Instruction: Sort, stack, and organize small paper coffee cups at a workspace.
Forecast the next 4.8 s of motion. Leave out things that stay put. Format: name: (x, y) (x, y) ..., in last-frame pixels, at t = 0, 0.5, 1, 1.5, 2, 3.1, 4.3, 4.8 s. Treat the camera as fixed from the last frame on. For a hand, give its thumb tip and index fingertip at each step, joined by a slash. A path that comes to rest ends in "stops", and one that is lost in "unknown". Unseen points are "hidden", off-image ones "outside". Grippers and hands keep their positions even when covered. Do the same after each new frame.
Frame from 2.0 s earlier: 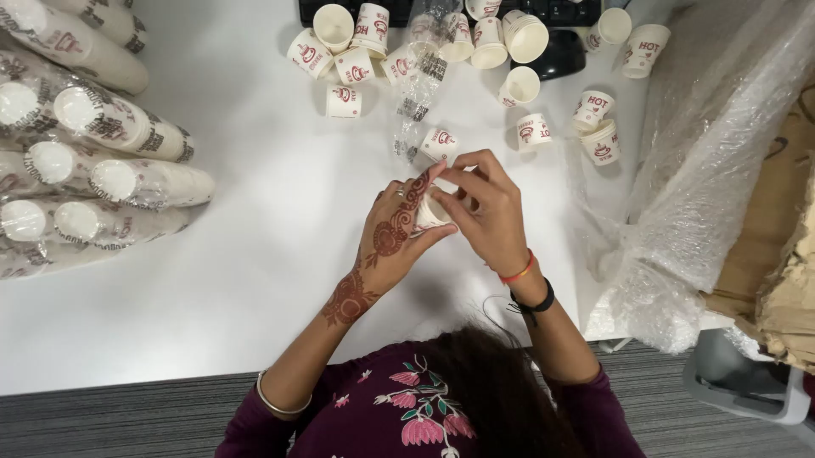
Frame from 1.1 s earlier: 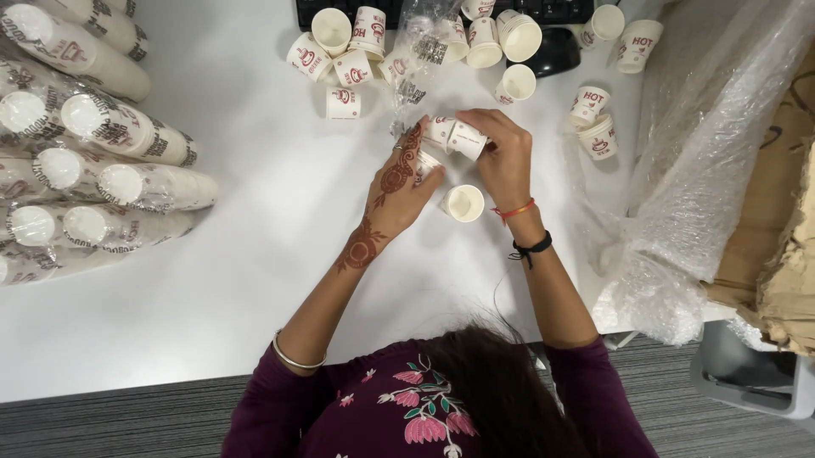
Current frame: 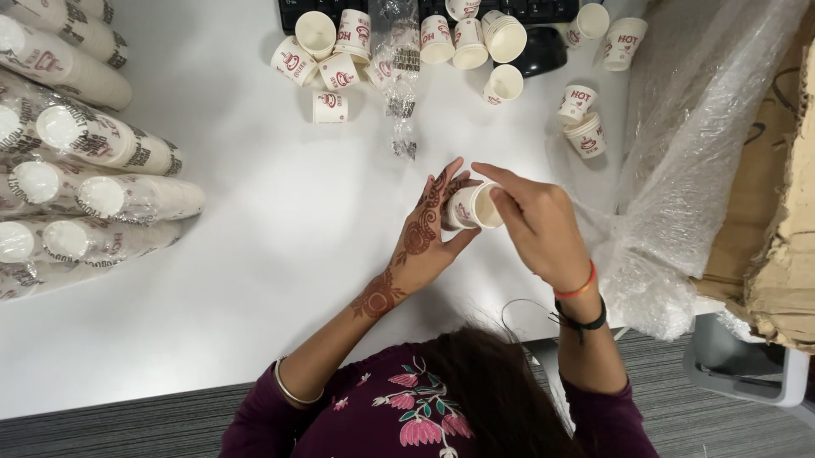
tall stack of paper cups: (460, 210) (456, 215) (484, 202) (466, 192) hidden (448, 207) (461, 195) (464, 202)
white paper cup with red print: (577, 102) (577, 102) (572, 101) (509, 175) hidden hidden hidden hidden
short stack of paper cups: (586, 136) (586, 136) (576, 130) (534, 190) (500, 209) hidden hidden hidden
short stack of paper cups: (503, 36) (503, 36) (503, 36) (503, 36) (503, 36) (503, 36) (504, 185) (475, 204)
left hand: (480, 231)/(461, 159) (475, 233)/(461, 172) (499, 220)/(496, 184) (478, 211)/(448, 144) (491, 224)/(498, 201) (459, 237)/(447, 202) (478, 219)/(462, 170) (470, 229)/(460, 179)
right hand: (497, 191)/(477, 164) (469, 202)/(464, 177) (554, 122)/(578, 80) (500, 196)/(506, 148) (470, 221)/(492, 146) (430, 222)/(434, 178) (509, 197)/(510, 159) (465, 237)/(467, 157)

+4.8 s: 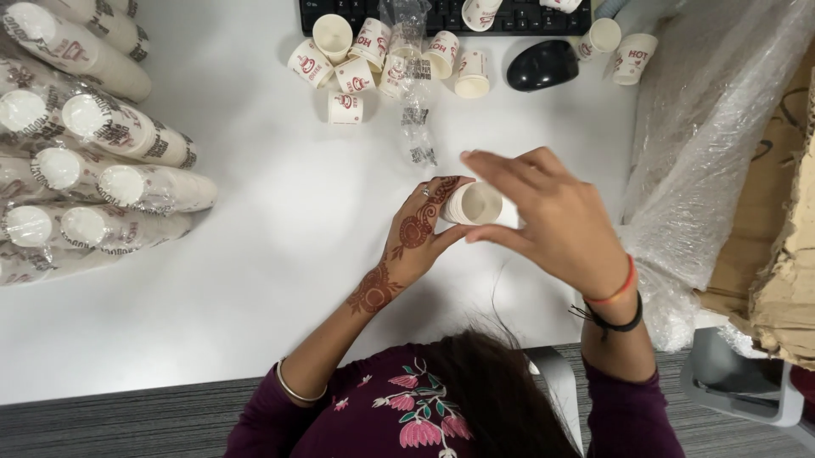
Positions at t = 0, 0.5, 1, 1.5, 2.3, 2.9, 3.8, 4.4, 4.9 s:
tall stack of paper cups: (469, 204) (468, 203) (468, 202) (464, 206) (469, 203) (563, 204) (554, 167) (530, 157) (522, 165)
clear printed plastic sleeve: (414, 89) (414, 89) (414, 89) (414, 89) (410, 80) (430, 153) (384, 175) (370, 180) (372, 179)
white paper cup with red print: (471, 74) (471, 74) (479, 73) (501, 188) hidden hidden hidden hidden hidden
left hand: (474, 229)/(466, 180) (457, 228)/(453, 190) (475, 230)/(463, 184) (477, 232)/(467, 184) (427, 165)/(422, 115) (366, 181)/(384, 169) (458, 195)/(476, 146) (454, 198)/(450, 139) (450, 196)/(458, 149)
right hand: (470, 236)/(475, 157) (421, 231)/(412, 189) (484, 104)/(482, 71) (525, 205)/(526, 194) (443, 216)/(510, 189) (553, 213)/(602, 192) (526, 177)/(622, 163) (498, 170)/(590, 143) (497, 175)/(566, 150)

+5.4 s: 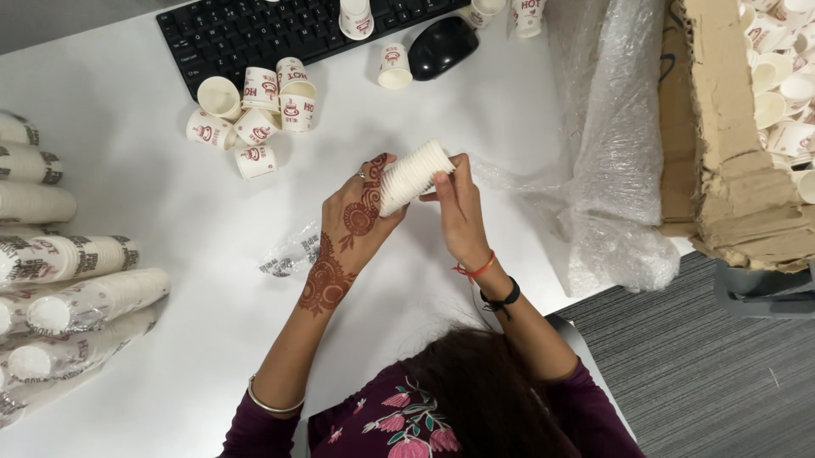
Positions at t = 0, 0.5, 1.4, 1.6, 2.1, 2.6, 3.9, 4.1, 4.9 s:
tall stack of paper cups: (407, 178) (401, 175) (416, 182) (417, 188) (421, 207) (423, 195) (425, 214) (420, 216) (427, 231)
clear printed plastic sleeve: (301, 249) (303, 284) (429, 237) (429, 235) (424, 241) (431, 230) (426, 219) (420, 217) (428, 232)
left hand: (406, 198)/(388, 157) (418, 195)/(406, 133) (395, 176)/(396, 147) (399, 192)/(406, 169) (432, 244)/(407, 185) (414, 220)/(406, 198) (441, 242)/(411, 205) (419, 234)/(410, 209) (416, 227)/(410, 212)
right hand: (442, 169)/(434, 174) (419, 196)/(429, 155) (397, 242)/(404, 185) (401, 236)/(405, 181) (382, 263)/(401, 198) (391, 232)/(415, 169) (438, 224)/(431, 218) (424, 225)/(440, 195) (434, 228)/(427, 219)

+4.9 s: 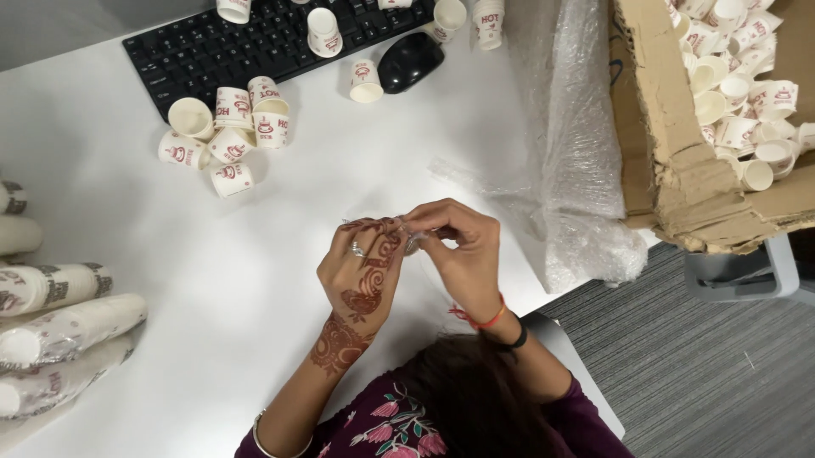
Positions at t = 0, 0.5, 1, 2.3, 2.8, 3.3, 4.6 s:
tall stack of paper cups: (410, 237) (387, 244) (401, 274) (332, 281) (231, 286) (135, 360) (85, 387)
clear printed plastic sleeve: (410, 237) (387, 244) (401, 274) (332, 281) (231, 286) (135, 360) (85, 387)
left hand: (399, 234)/(392, 219) (386, 238)/(379, 214) (382, 260)/(375, 237) (367, 288)/(350, 260) (285, 302)/(233, 267) (196, 343)/(160, 350) (192, 145)/(137, 110)
right hand: (417, 234)/(409, 225) (417, 237)/(410, 229) (401, 288)/(391, 258) (350, 279)/(358, 282) (285, 243)/(261, 248) (195, 342)/(154, 326) (311, 151)/(308, 121)

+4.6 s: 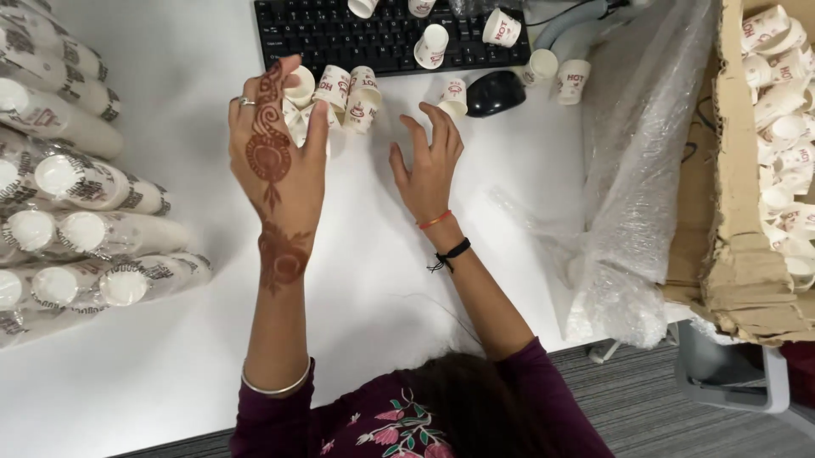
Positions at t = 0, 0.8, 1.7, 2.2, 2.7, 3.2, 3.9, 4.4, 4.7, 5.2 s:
white paper cup with red print: (299, 85) (383, 166) (425, 199) stops
white paper cup with red print: hidden hidden hidden (383, 233) (383, 233) (392, 231) (367, 240) (377, 259) (385, 257) (393, 263)
white paper cup with red print: (332, 87) (415, 170) (462, 209) (433, 196) hidden hidden hidden hidden hidden hidden
white paper cup with red print: hidden (395, 192) (421, 235) (421, 235) (421, 235) hidden hidden hidden hidden hidden
white paper cup with red print: hidden (386, 216) (391, 245) (394, 265) (394, 265) (394, 265) (394, 265) (394, 265) (406, 263) (406, 269)
white paper cup with red print: (360, 112) (422, 199) (474, 238) (474, 238) (474, 238) (474, 238) (474, 238) (421, 257) (427, 262) (424, 266)
white paper cup with red print: (364, 84) hidden hidden hidden (481, 222) (458, 218) (451, 218) stops
left hand: (326, 107)/(298, 64) (403, 206)/(381, 170) (426, 247)/(407, 199) (397, 248)/(383, 218) (375, 234)/(371, 215) (372, 233)/(374, 217) (343, 250)/(348, 234) (368, 277)/(370, 264) (377, 276)/(378, 266) (393, 275)/(398, 268)
right hand: (394, 146)/(403, 119) (405, 207)/(401, 165) (459, 224)/(474, 193) (435, 216)/(438, 207) (445, 235)/(457, 228) (471, 235)/(475, 230) (425, 219)/(418, 209) (424, 277)/(436, 255) (434, 279)/(433, 259) (429, 285)/(427, 260)

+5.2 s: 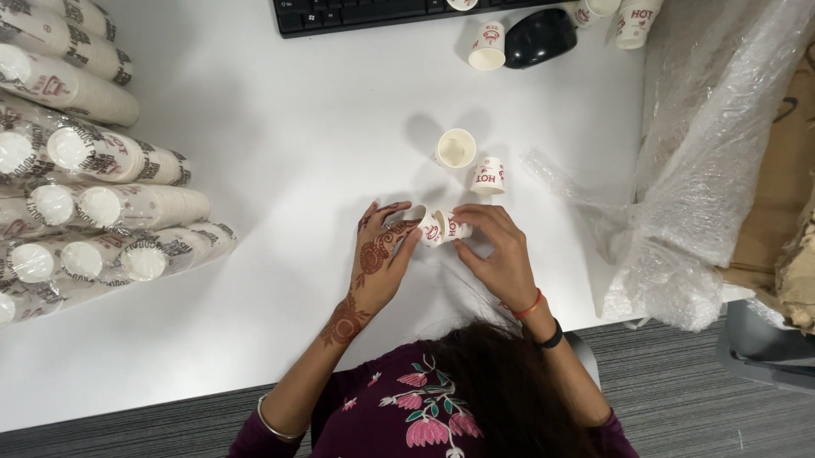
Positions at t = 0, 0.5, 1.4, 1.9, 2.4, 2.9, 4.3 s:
white paper cup with red print: (416, 220) (427, 216) (429, 212) (439, 217) (435, 204) (419, 198) hidden
white paper cup with red print: (455, 226) (446, 218) (451, 206) hidden hidden hidden hidden
white paper cup with red print: (489, 176) (501, 168) (475, 205) (461, 212) (456, 201) (436, 199) hidden
short stack of paper cups: (635, 23) (635, 23) (635, 23) (635, 23) (633, 26) (473, 209) hidden
left hand: (418, 233)/(422, 226) (436, 235)/(434, 222) (441, 232)/(441, 217) (455, 239)/(446, 221) (446, 222)/(440, 208) (422, 215)/(418, 194) (435, 114)/(379, 55)
right hand: (455, 245)/(455, 218) (485, 220)/(469, 206) (476, 226)/(476, 186) (527, 162)/(533, 135) (606, 48)/(636, 11) (468, 231)/(475, 198) (498, 67)/(478, 44)

